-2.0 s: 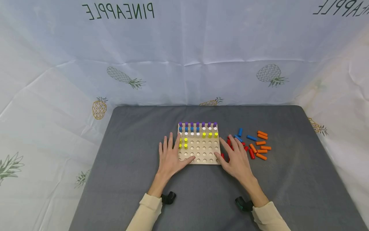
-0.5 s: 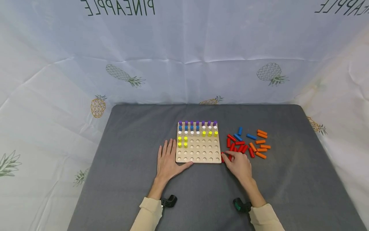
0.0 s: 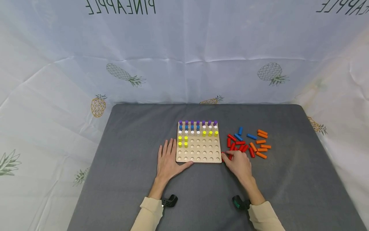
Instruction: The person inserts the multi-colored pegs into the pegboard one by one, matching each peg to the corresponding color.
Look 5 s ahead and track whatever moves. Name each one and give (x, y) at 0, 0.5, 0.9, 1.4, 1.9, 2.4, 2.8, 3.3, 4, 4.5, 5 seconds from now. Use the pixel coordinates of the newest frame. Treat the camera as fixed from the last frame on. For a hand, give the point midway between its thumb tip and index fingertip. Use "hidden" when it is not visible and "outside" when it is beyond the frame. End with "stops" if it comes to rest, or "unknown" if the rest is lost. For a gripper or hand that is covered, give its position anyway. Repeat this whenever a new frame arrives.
red peg: (224, 155) (226, 156) (226, 156) (225, 153) (219, 151) (205, 151) (192, 151) (181, 152) stops
right hand: (225, 155) (226, 157) (225, 156) (224, 155) (218, 153) (203, 152) (191, 152) (179, 153) stops

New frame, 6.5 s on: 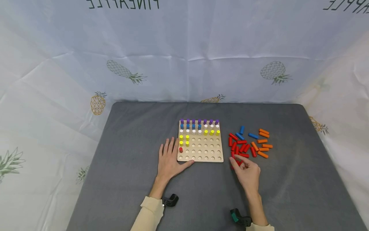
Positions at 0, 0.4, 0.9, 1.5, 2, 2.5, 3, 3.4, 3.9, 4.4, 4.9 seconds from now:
red peg: (248, 168) (248, 168) (248, 165) (248, 165) (251, 164) (248, 161) (240, 155) (224, 151) (205, 149) (191, 148) (187, 150)
right hand: (233, 159) (247, 164) (249, 166) (248, 165) (250, 165) (248, 163) (240, 157) (223, 153) (202, 150) (189, 149) (185, 150)

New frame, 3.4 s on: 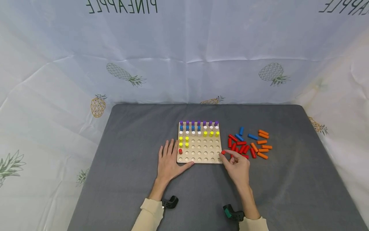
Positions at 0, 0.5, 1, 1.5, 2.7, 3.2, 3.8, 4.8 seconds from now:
red peg: (224, 153) (204, 150) (191, 149) (187, 151) stops
right hand: (222, 155) (202, 152) (188, 151) (184, 152) (185, 153) (190, 151) (218, 138) (231, 136)

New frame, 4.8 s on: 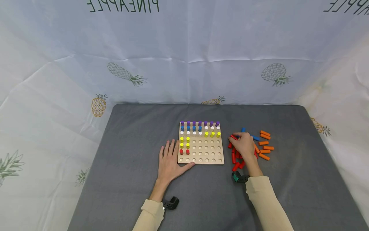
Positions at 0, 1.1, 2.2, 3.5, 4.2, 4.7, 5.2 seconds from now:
red peg: (234, 137) (231, 135) (207, 144) (195, 152) stops
right hand: (232, 136) (230, 135) (205, 145) (192, 154) (193, 154) (205, 153) (227, 155)

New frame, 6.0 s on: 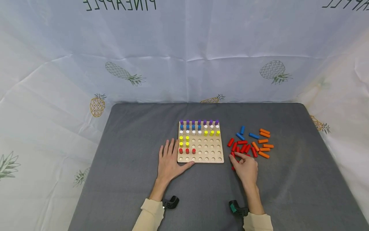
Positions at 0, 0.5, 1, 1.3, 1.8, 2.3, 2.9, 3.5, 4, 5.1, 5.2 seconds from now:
red peg: (233, 155) (232, 154) (232, 153) (232, 152) (229, 151) (219, 150) (206, 151) (201, 152) stops
right hand: (234, 156) (232, 155) (232, 154) (231, 153) (228, 153) (218, 152) (204, 153) (200, 153) stops

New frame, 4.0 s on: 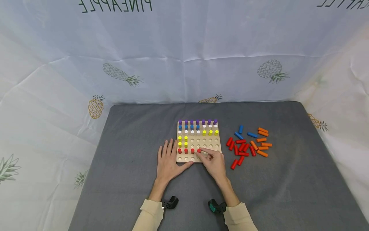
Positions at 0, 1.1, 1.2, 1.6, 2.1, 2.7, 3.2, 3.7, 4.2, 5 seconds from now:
red peg: (229, 142) (229, 142) (229, 142) (229, 142) (229, 142) (230, 141) (228, 139) (228, 139) (227, 136) (222, 139)
right hand: (197, 153) (198, 153) (198, 153) (202, 153) (225, 143) (231, 140) (229, 140) (228, 140) (227, 136) (221, 140)

